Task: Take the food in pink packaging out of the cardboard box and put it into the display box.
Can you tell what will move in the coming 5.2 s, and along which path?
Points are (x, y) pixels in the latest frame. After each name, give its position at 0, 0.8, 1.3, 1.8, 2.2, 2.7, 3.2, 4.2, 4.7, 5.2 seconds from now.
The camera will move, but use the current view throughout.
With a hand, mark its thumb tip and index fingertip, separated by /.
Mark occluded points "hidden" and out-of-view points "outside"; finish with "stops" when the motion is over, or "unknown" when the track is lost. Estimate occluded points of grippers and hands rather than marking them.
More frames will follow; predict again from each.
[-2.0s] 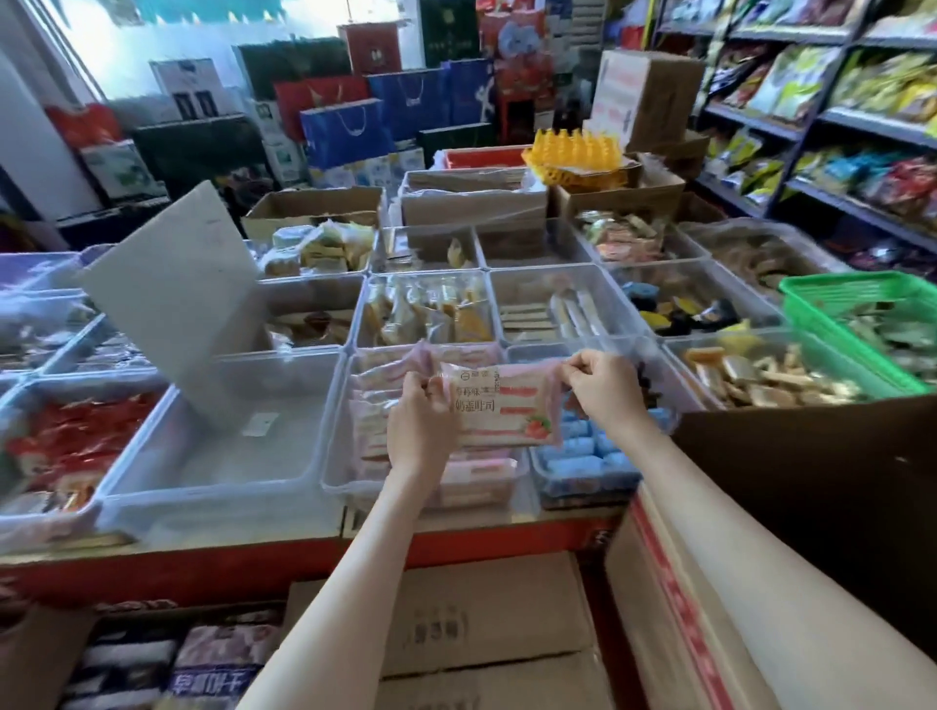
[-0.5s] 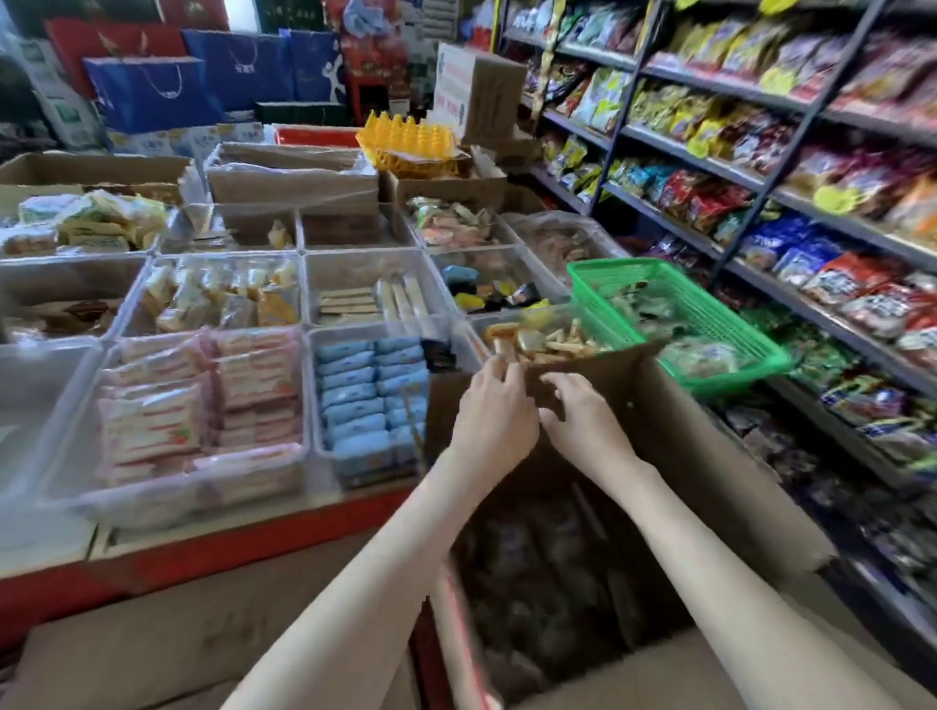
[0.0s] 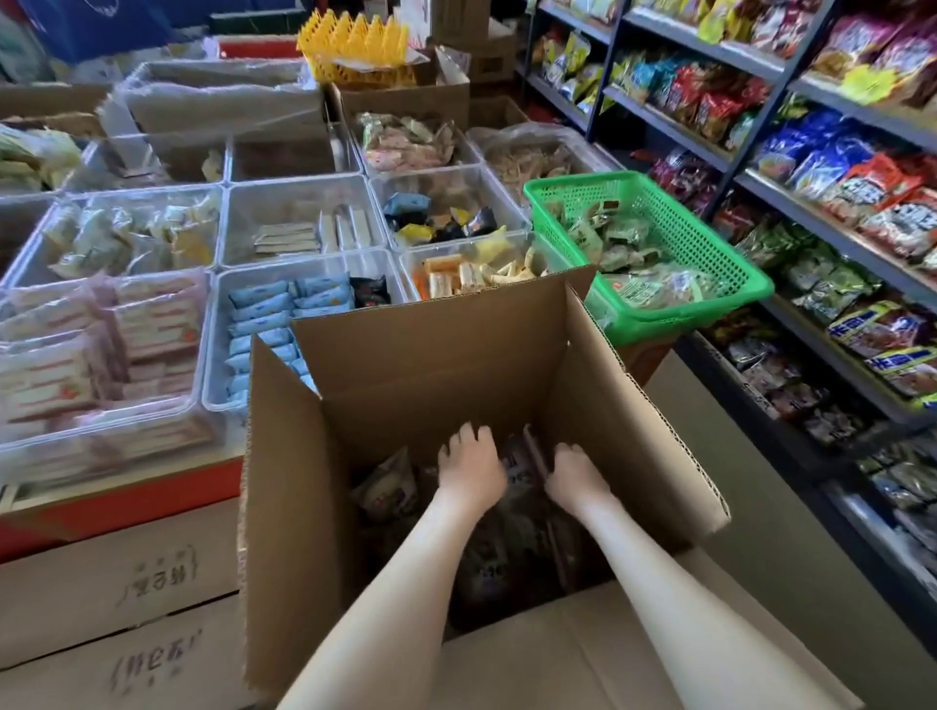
pink strawberry sandwich packet: (537, 454) (533, 450) (509, 458) (437, 394) (105, 366) (42, 391) (33, 324) (164, 337) (157, 345) (157, 345)
left hand: (497, 458)/(482, 424) (470, 507)/(466, 471) (507, 458)/(495, 443) (354, 362)/(391, 401) outside/(9, 341) outside outside (124, 326)/(98, 295) (309, 357)/(304, 309) (479, 479)/(490, 419)
right hand: (554, 475)/(556, 457) (541, 466)/(543, 470) (505, 441)/(506, 440) (487, 351)/(509, 334) (163, 323)/(153, 335) (21, 338)/(26, 345) (78, 278)/(107, 312) (132, 330)/(162, 317) (363, 349)/(372, 311) (494, 480)/(495, 437)

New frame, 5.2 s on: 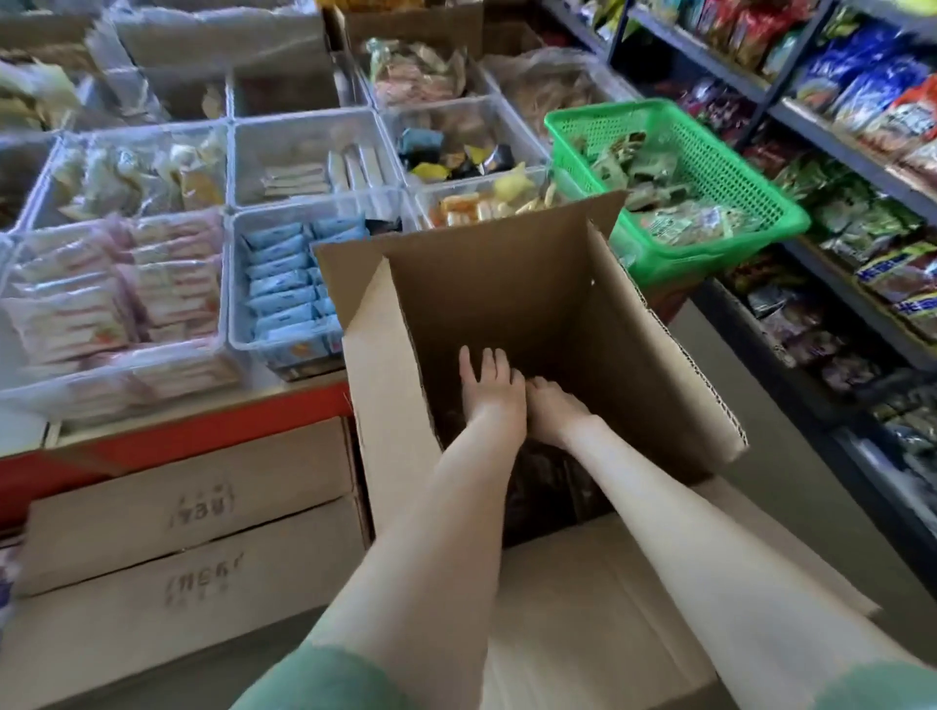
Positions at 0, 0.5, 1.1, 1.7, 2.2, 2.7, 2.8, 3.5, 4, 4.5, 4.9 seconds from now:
pink strawberry sandwich packet: (575, 485) (575, 485) (575, 485) (576, 492) (524, 448) (539, 354) (535, 342) (289, 308) outside (83, 266) (168, 284)
left hand: (504, 416)/(514, 358) (427, 414)/(423, 358) (517, 428)/(493, 384) (505, 463)/(496, 419) (496, 429)/(502, 438) (481, 333)/(500, 350) (466, 310)/(485, 334) (103, 287)/(200, 332) outside outside (81, 298)/(117, 277)
right hand: (518, 418)/(518, 377) (433, 422)/(422, 380) (538, 437)/(518, 402) (558, 454)/(554, 453) (530, 413)/(527, 422) (589, 298)/(576, 311) (603, 288)/(579, 298) (407, 248)/(367, 266) (4, 231)/outside (85, 214)/(69, 223) (165, 242)/(185, 255)

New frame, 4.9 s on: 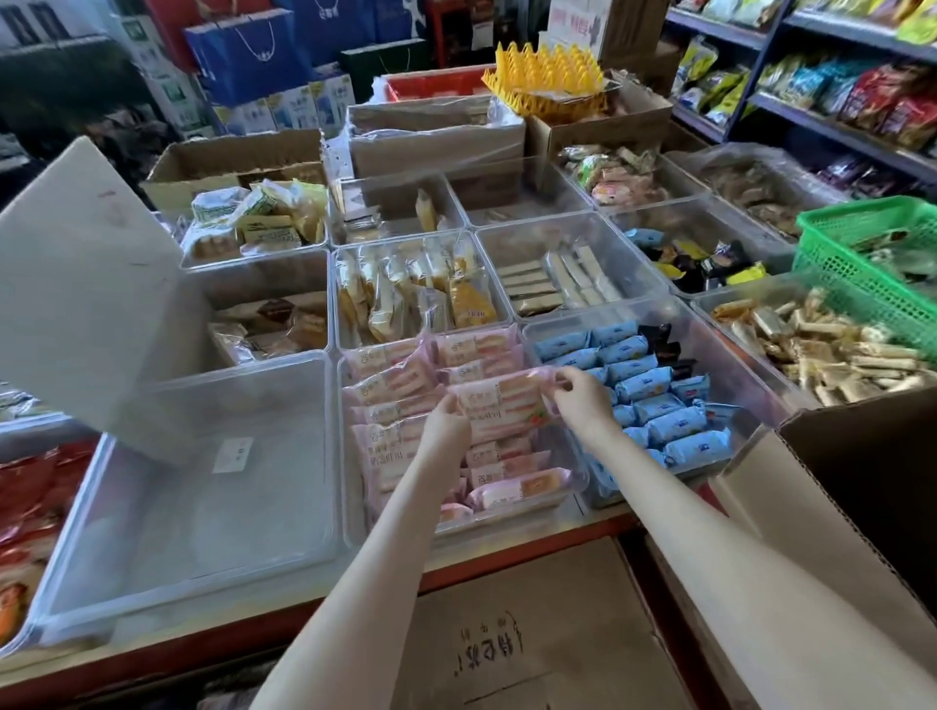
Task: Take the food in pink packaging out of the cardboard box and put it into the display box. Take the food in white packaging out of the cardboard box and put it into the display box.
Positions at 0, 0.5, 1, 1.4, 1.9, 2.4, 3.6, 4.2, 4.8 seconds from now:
pink strawberry sandwich packet: (501, 405) (492, 411) (490, 423) stops
white bread packet with dark label: (920, 611) (920, 611) (920, 611) (920, 611) (920, 611) (920, 611) outside outside (344, 449)
left hand: (460, 431)/(477, 405) (512, 440)/(471, 401) outside/(909, 357) outside/(896, 514) (832, 617)/(779, 552) (842, 636)/(791, 566) outside/(917, 502) outside (278, 450)/(329, 458)
right hand: (542, 373)/(544, 383) (515, 421)/(547, 388) outside outside (878, 575)/(841, 535) (823, 595)/(841, 547) outside outside (457, 405)/(439, 413)

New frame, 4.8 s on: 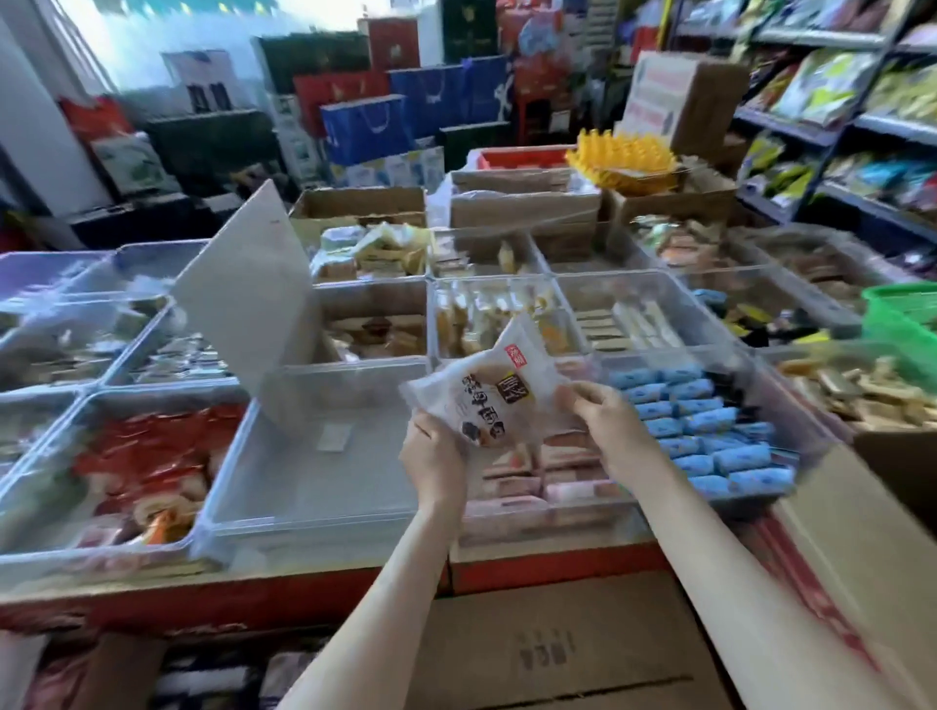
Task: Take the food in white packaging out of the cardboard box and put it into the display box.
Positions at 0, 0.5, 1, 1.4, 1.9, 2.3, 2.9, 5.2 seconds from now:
white bread packet with dark label: (490, 395) (357, 406) (324, 409) (323, 407) (325, 398) stops
white bread packet with blue label: hidden hidden hidden hidden hidden hidden outside (810, 535)
left hand: (418, 408)/(451, 423) (308, 444)/(304, 400) (302, 437)/(289, 410) (300, 429)/(309, 407) (483, 404)/(458, 375) outside outside/(931, 609) (826, 508)/(794, 496)
right hand: (558, 391)/(545, 394) (394, 368)/(374, 376) (359, 394)/(357, 401) (321, 431)/(337, 407) (510, 408)/(512, 371) outside outside (843, 549)/(816, 515)

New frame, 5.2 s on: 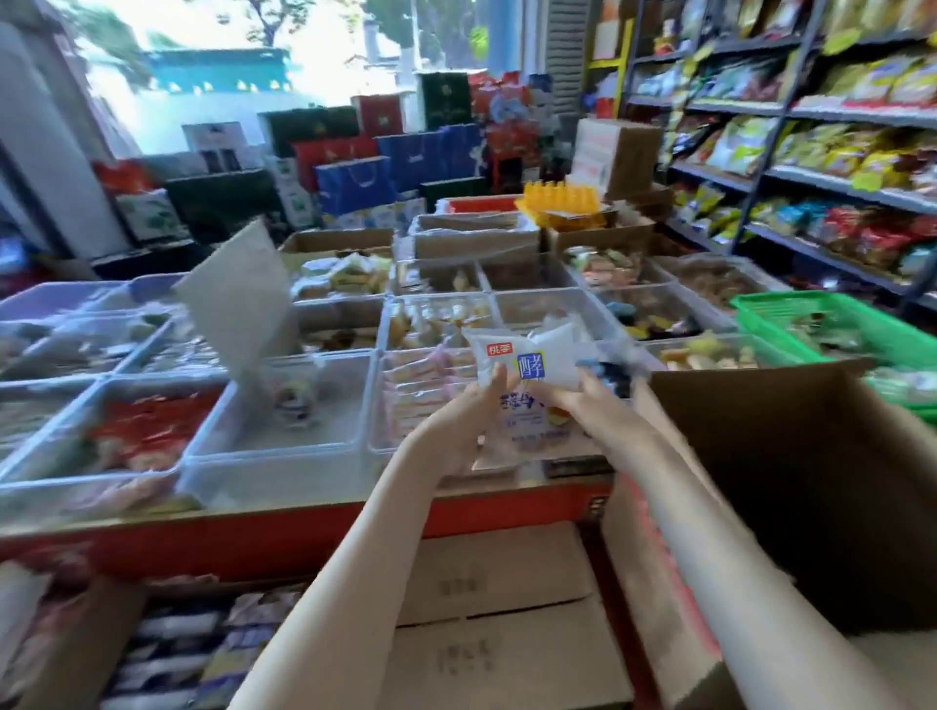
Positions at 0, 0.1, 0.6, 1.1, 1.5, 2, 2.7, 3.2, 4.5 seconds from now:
white bread packet with blue label: (527, 392) (423, 392) (263, 402) (282, 411) (274, 408) stops
left hand: (513, 364)/(528, 376) (396, 370)/(408, 386) (246, 399)/(251, 405) (269, 405)/(278, 415) (276, 407)/(277, 398) (477, 413)/(476, 390) (899, 593)/(882, 555) (727, 577)/(712, 541) (670, 573)/(663, 540)
right hand: (525, 387)/(523, 377) (406, 393)/(416, 381) (247, 413)/(262, 404) (275, 431)/(282, 401) (297, 408)/(310, 386) (495, 412)/(498, 377) (900, 567)/(892, 523) (818, 551)/(801, 499) (732, 632)/(707, 615)

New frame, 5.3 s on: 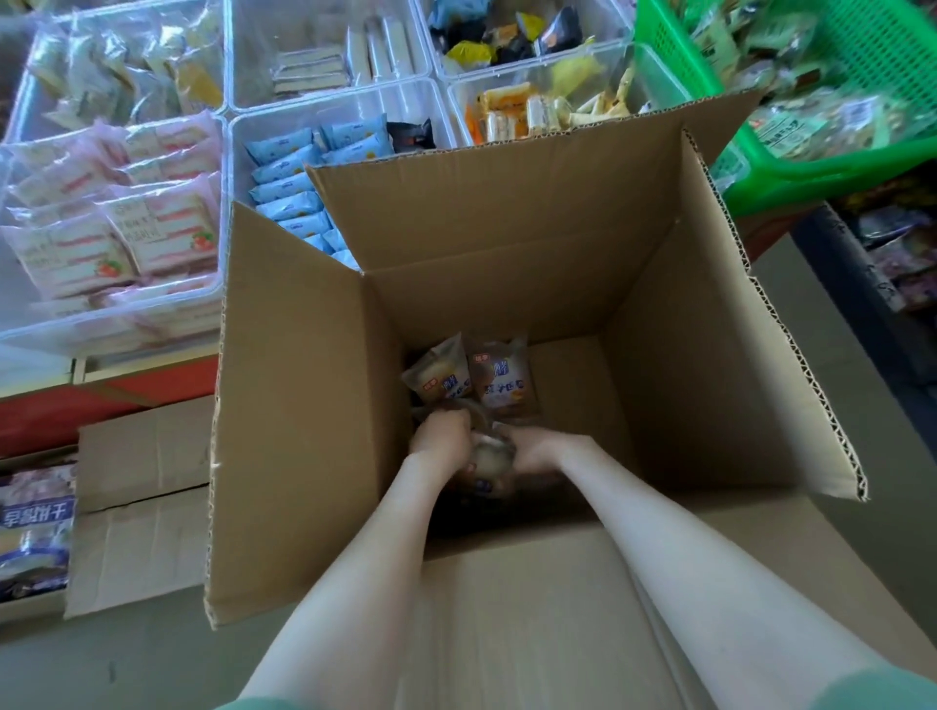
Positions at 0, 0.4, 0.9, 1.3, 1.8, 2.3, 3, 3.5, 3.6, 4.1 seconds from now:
white bread packet with blue label: (486, 454) (525, 421) (357, 544) outside outside outside outside hidden hidden hidden
left hand: (477, 432)/(471, 437) (521, 354)/(502, 367) (382, 258)/(408, 285) outside outside outside outside (539, 457)/(529, 392) (577, 461)/(554, 412) (509, 445)/(458, 400)
right hand: (496, 489)/(484, 447) (545, 423)/(545, 413) (515, 433)/(514, 367) outside outside outside outside (578, 481)/(596, 407) (614, 471)/(632, 408) (517, 429)/(527, 396)

